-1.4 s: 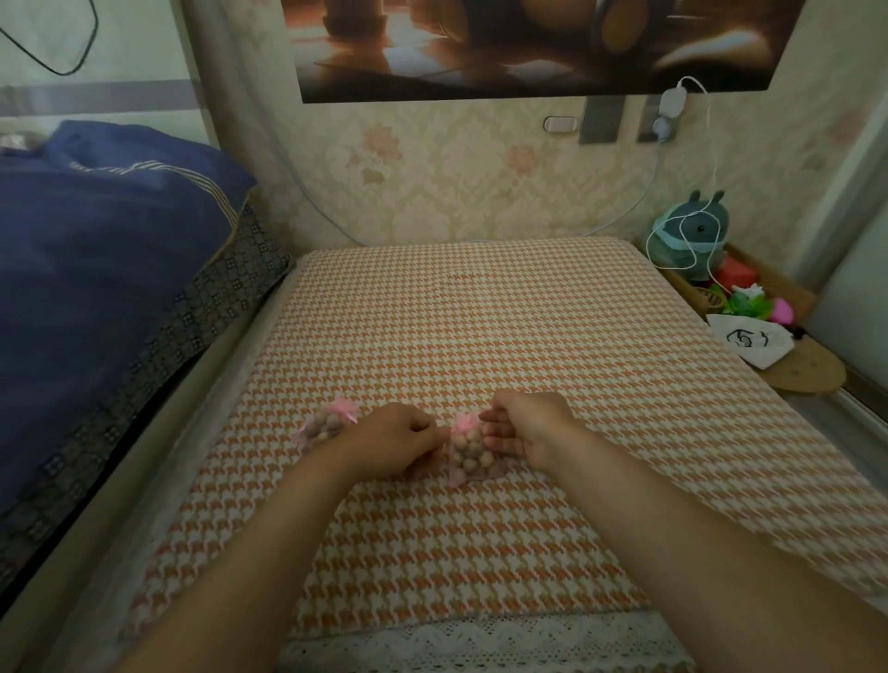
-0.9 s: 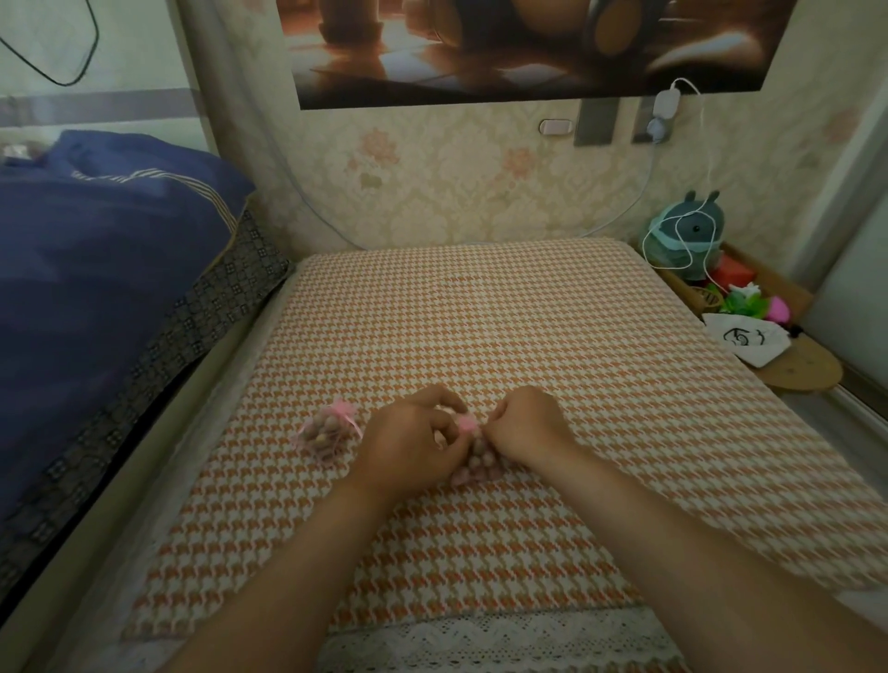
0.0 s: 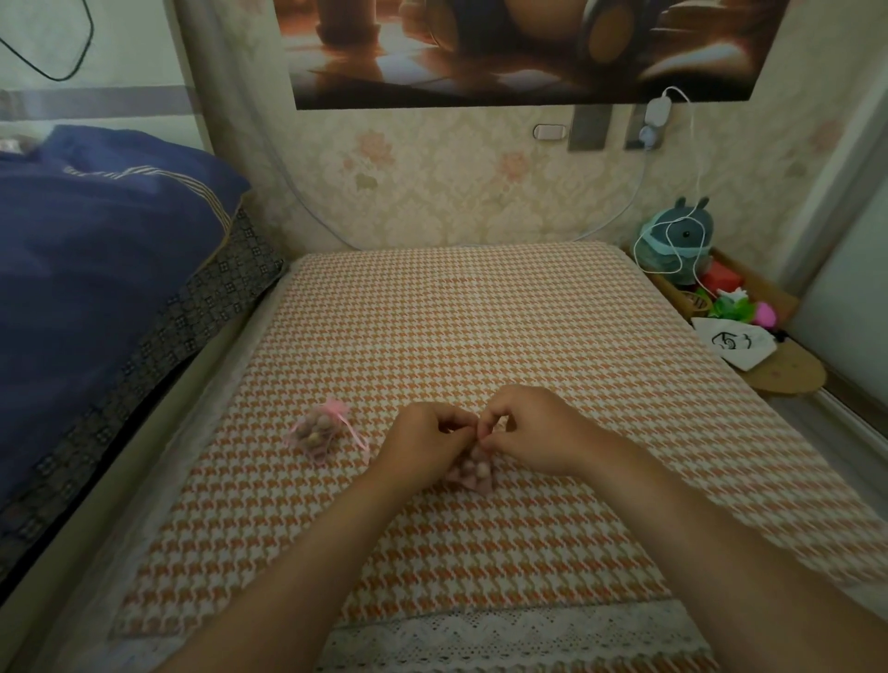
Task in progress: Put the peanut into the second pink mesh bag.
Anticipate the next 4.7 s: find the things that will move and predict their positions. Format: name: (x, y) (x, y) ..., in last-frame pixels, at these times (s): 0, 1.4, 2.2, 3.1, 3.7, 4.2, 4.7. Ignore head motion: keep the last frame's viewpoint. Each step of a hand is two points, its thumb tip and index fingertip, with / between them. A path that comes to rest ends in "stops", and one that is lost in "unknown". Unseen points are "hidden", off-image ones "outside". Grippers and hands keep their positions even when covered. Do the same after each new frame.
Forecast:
pink mesh bag of peanuts: (473, 465) (472, 463) (477, 466) (472, 481) (470, 489) (469, 454) (480, 439)
left hand: (474, 429)/(485, 428) (463, 424)/(468, 414) (472, 442)/(467, 425) (476, 450)/(464, 457) (465, 459)/(458, 464) (445, 435)/(446, 418) (481, 425)/(477, 407)
right hand: (479, 439)/(481, 445) (478, 424)/(471, 430) (487, 429)/(484, 447) (482, 455)/(496, 470) (487, 463)/(492, 478) (479, 416)/(478, 421) (470, 424)/(476, 427)

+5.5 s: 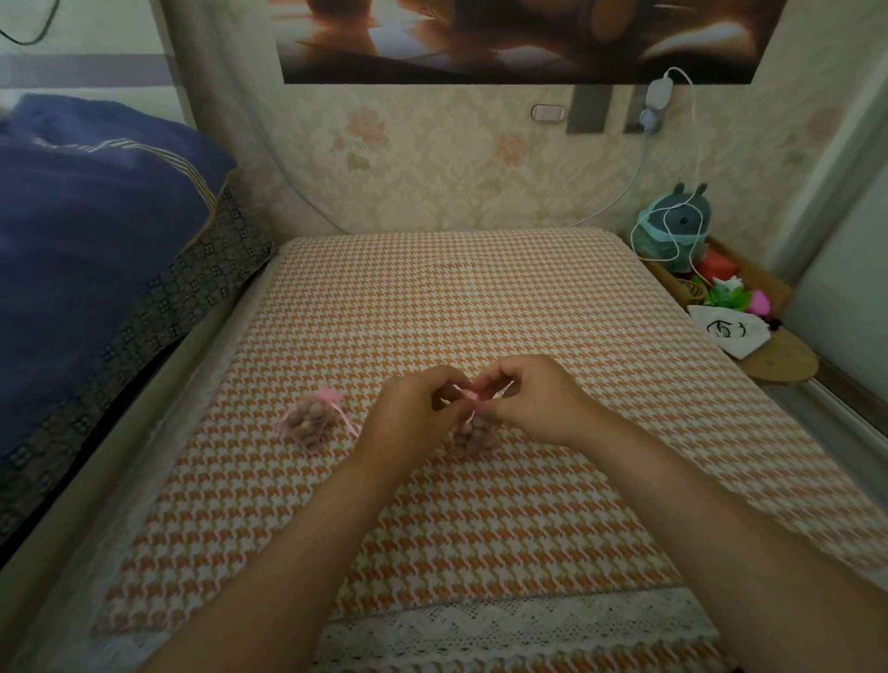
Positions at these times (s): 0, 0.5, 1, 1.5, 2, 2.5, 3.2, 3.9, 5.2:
pink mesh bag of peanuts: (475, 430) (478, 431) (475, 432) (476, 443) (472, 433) (448, 429) (444, 452) (442, 452) (456, 474)
left hand: (472, 401)/(477, 388) (455, 391)/(462, 402) (458, 399)/(471, 409) (487, 417)/(466, 388) (491, 440)/(457, 386) (474, 441)/(446, 414) (441, 432)/(433, 428) (420, 434)/(424, 435) (446, 443)/(457, 409)
right hand: (471, 405)/(471, 393) (475, 401)/(473, 401) (480, 397)/(475, 403) (484, 390)/(477, 400) (471, 414)/(478, 418) (500, 420)/(488, 387) (432, 424)/(439, 430) (461, 425)/(461, 429) (439, 440)/(439, 411)

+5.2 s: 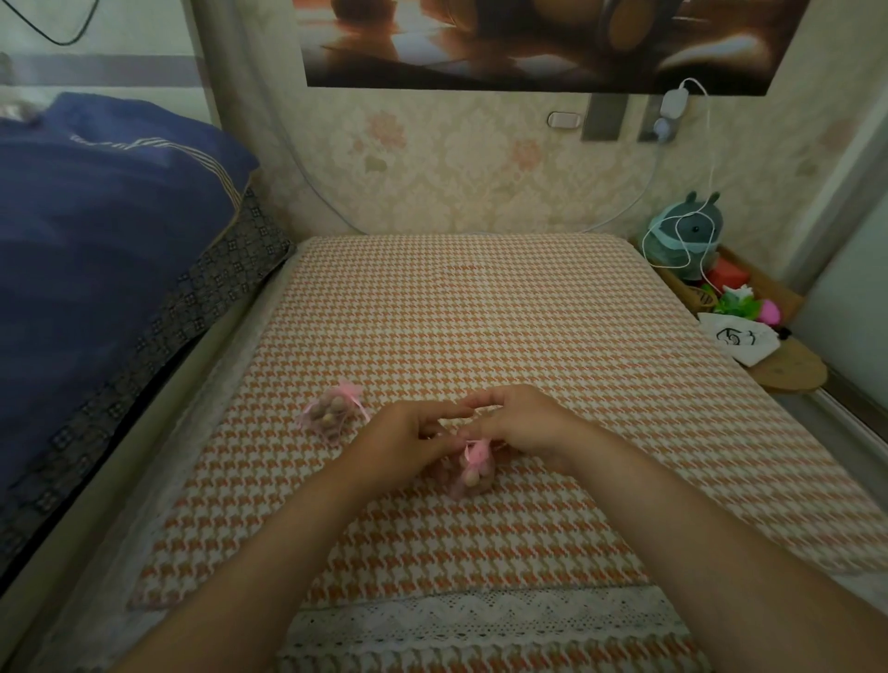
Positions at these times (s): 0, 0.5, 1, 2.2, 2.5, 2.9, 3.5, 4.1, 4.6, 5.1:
pink mesh bag of peanuts: (473, 469) (471, 473) (474, 473) (444, 456) (452, 456) (455, 451) (453, 451) (436, 451) (448, 456) (445, 450)
left hand: (465, 438)/(476, 406) (456, 446)/(461, 444) (461, 435)/(445, 452) (424, 427)/(429, 431) (431, 439)/(445, 443) (452, 444)/(443, 442) (451, 437)/(438, 430) (420, 418)/(431, 416) (444, 410)/(437, 411) (444, 421)/(441, 412)
right hand: (457, 435)/(457, 408) (461, 426)/(454, 428) (448, 432)/(454, 437) (460, 430)/(460, 430) (462, 427)/(461, 435) (489, 406)/(487, 431) (455, 430)/(455, 440) (447, 432)/(448, 442) (446, 431)/(442, 429) (452, 421)/(447, 418)

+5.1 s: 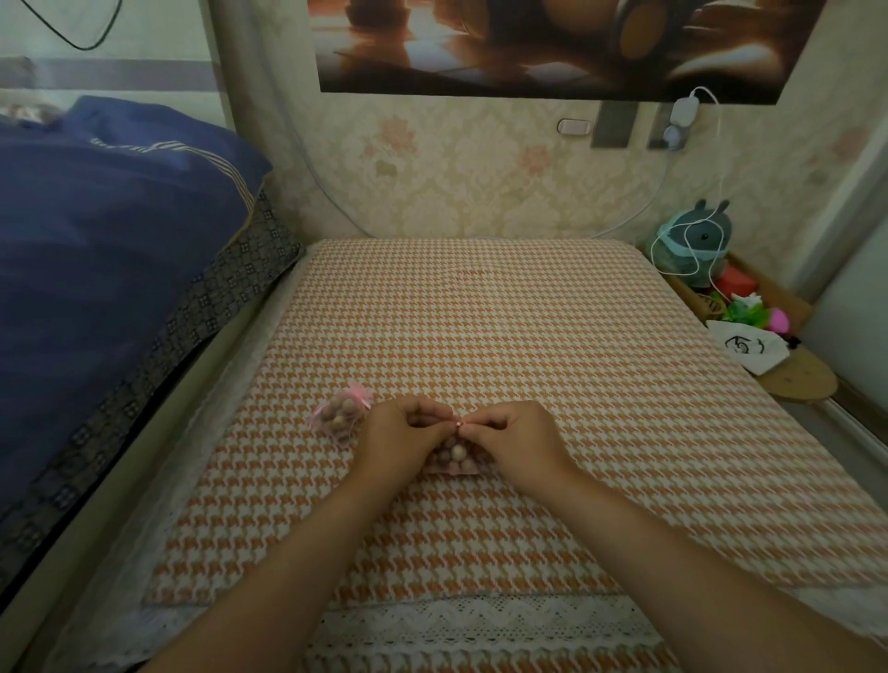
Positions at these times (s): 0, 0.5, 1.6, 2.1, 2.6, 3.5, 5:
pink mesh bag of peanuts: (455, 454) (455, 457) (463, 464) (463, 464) (460, 465) (474, 466) (479, 467)
left hand: (454, 425)/(452, 416) (453, 419)/(447, 412) (467, 421)/(473, 435) (462, 422)/(467, 426) (471, 429)/(476, 428) (472, 435)/(478, 441) (472, 435)/(473, 434)
right hand: (462, 426)/(457, 422) (459, 436)/(451, 434) (463, 420)/(461, 414) (472, 459)/(467, 456) (468, 450)/(463, 452) (474, 426)/(478, 429) (473, 439)/(474, 452)

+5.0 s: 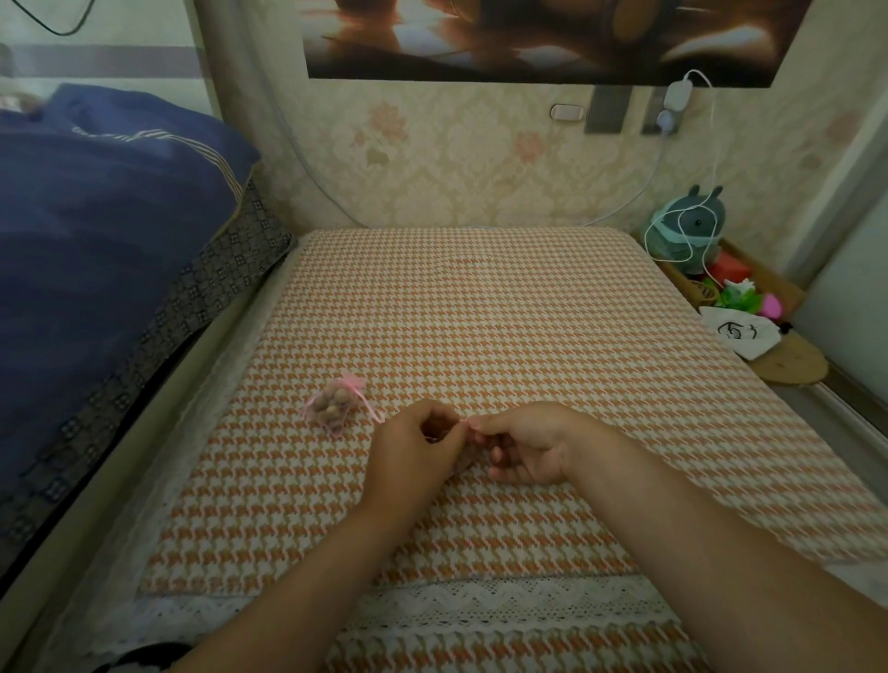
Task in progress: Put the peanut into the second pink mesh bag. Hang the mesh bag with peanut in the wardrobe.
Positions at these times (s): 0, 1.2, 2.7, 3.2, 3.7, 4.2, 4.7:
pink mesh bag of peanuts: (470, 454) (473, 443) (490, 402) (485, 387) stops
pink mesh bag of peanuts: (334, 405) (334, 405) (334, 405) (343, 401) (370, 397) (401, 435) (399, 442)
left hand: (464, 422)/(465, 422) (443, 420)/(446, 433) (471, 377)/(451, 352) (329, 382)/(297, 371) (381, 410)/(381, 395) (387, 432)/(390, 420) (384, 426)/(388, 434)
right hand: (466, 426)/(467, 439) (478, 425)/(477, 419) (489, 371)/(497, 346) (342, 403)/(360, 385) (383, 391)/(381, 376) (424, 413)/(414, 424) (419, 400)/(407, 410)

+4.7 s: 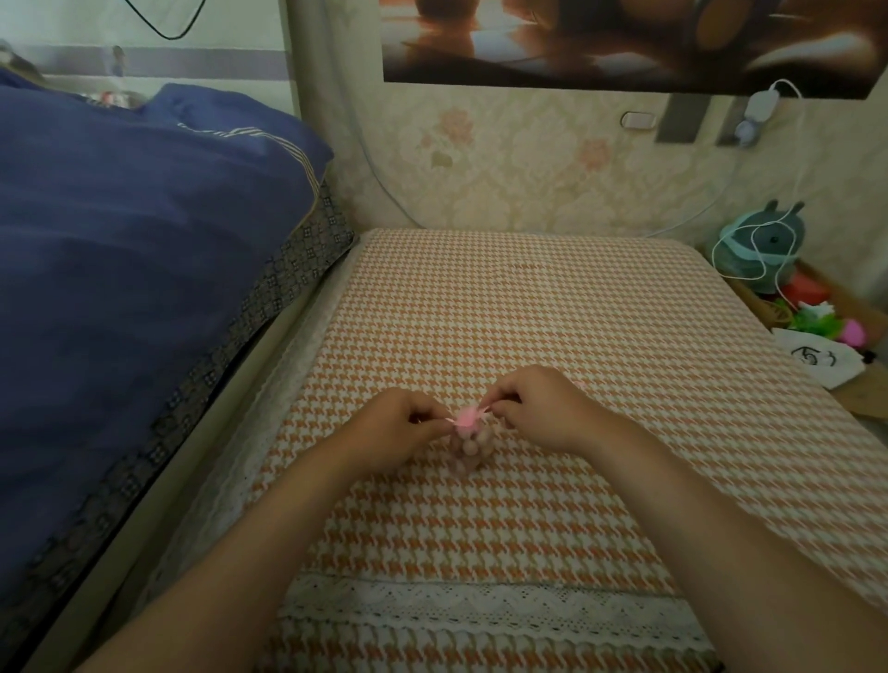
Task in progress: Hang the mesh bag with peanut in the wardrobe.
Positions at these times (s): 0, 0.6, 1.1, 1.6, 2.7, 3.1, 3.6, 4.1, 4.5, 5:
pink mesh bag of peanuts: (470, 440) (483, 454) (490, 462) (480, 450) (473, 438) (483, 445) (484, 441) (493, 439) (484, 444) (483, 438)
left hand: (455, 423)/(460, 431) (471, 438)/(477, 442) (478, 440)/(485, 437) (463, 426)/(468, 435) (471, 442)/(484, 441) (484, 454)/(487, 440) (490, 442)/(472, 437) (456, 430)/(449, 434) (448, 414)/(511, 389) (466, 414)/(468, 424)
right hand: (489, 400)/(476, 409) (473, 422)/(454, 412) (473, 416)/(479, 409) (483, 469)/(484, 413) (475, 426)/(456, 407) (477, 439)/(461, 415) (481, 420)/(487, 430) (514, 426)/(526, 447) (501, 424)/(502, 444) (503, 422)/(482, 437)

